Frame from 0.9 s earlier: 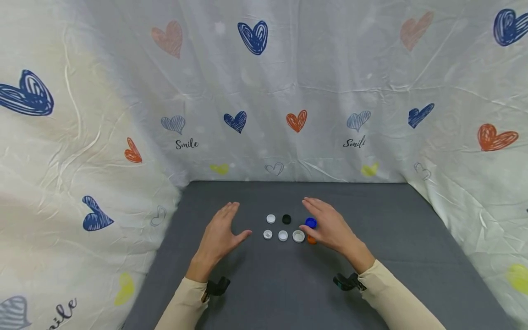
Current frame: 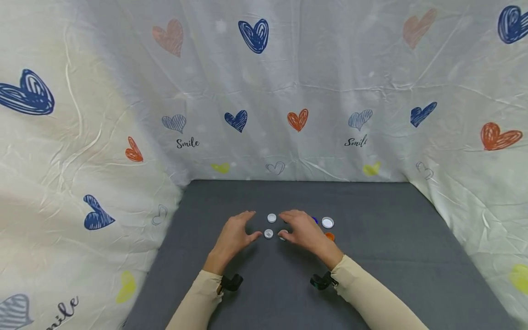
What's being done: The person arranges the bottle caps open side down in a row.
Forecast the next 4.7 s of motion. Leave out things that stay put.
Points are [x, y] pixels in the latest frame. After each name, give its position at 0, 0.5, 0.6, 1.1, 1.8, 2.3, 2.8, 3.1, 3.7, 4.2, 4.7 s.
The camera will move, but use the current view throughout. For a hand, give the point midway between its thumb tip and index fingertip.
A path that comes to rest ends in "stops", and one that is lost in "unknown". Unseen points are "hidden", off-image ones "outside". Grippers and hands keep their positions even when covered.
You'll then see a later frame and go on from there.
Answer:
small white bottle cap with printed code: [268, 234] [268, 234] [268, 234] [268, 234] [269, 233] [269, 231] [272, 227] [276, 229] [280, 240] stops
left hand: [256, 223] [261, 228] [262, 228] [264, 232] [265, 236] [266, 232] [268, 228] [272, 231] [275, 242] stops
right hand: [277, 225] [272, 231] [271, 231] [270, 235] [270, 236] [270, 232] [271, 228] [275, 232] [279, 241] stops

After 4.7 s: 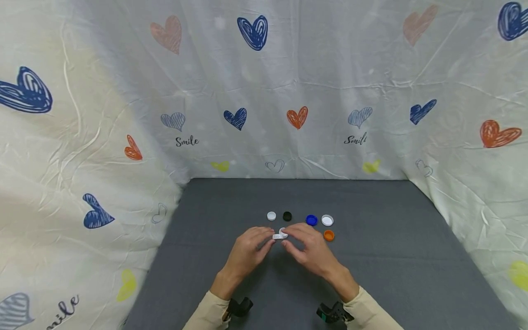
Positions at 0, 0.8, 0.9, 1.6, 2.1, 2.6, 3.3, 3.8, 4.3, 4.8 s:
small white bottle cap with printed code: [279, 237] [277, 244] [277, 244] [272, 243] [257, 251] [253, 267] [254, 280] stops
left hand: [273, 239] [276, 247] [276, 248] [269, 245] [254, 252] [251, 269] [253, 281] [250, 269] [258, 247] [271, 236]
right hand: [280, 239] [279, 247] [278, 248] [273, 246] [256, 253] [251, 269] [253, 281] [257, 275] [273, 249] [284, 234]

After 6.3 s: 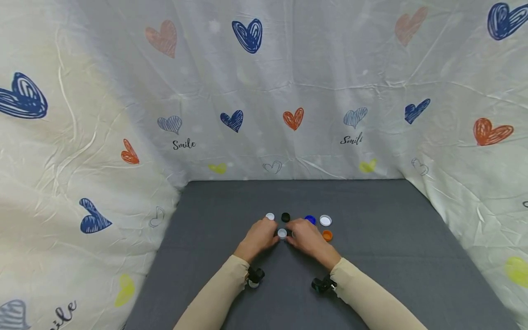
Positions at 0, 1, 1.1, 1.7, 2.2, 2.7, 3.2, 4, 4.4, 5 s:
plain white bottle cap: [282, 234] [283, 228] [284, 227] [284, 228] [284, 233] [284, 232] [282, 232] [287, 237] [287, 239] [281, 253]
left hand: [274, 236] [281, 230] [281, 229] [282, 229] [281, 235] [279, 233] [278, 234] [279, 236] [283, 240] [277, 255]
right hand: [284, 235] [284, 229] [284, 227] [285, 229] [284, 234] [283, 234] [288, 234] [287, 240] [288, 241] [281, 256]

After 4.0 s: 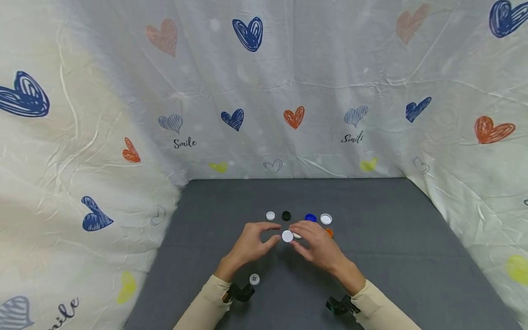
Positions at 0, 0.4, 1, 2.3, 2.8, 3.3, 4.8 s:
plain white bottle cap: [287, 236] [288, 237] [281, 251] [274, 288] stops
left hand: [280, 234] [283, 238] [278, 254] [269, 292] [268, 291] [270, 268] [290, 232]
right hand: [288, 238] [288, 240] [282, 255] [273, 290] [273, 291] [283, 269] [304, 229]

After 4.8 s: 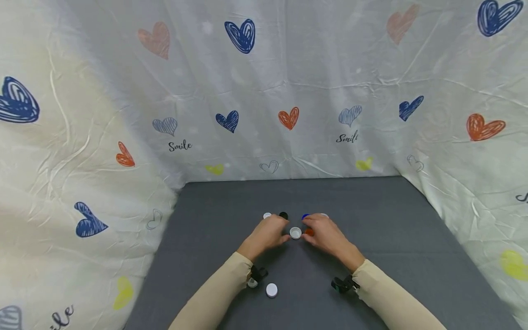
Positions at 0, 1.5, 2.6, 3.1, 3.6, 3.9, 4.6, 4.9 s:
right hand: [301, 230] [297, 229] [293, 232] [292, 233] stops

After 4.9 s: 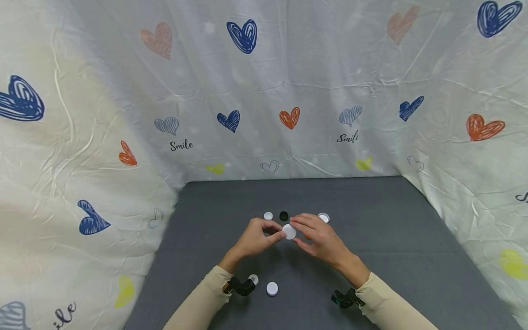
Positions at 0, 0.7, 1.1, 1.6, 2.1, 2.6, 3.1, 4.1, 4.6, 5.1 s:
large white bottle cap: [289, 232] [294, 234] [297, 249] [297, 271] [294, 285] stops
left hand: [284, 235] [289, 237] [293, 250] [293, 272] [289, 286] [289, 290] [289, 262] [299, 229] [301, 234] [302, 237]
right hand: [290, 233] [295, 238] [298, 251] [297, 273] [293, 287] [293, 290] [302, 264] [315, 229] [314, 233] [311, 235]

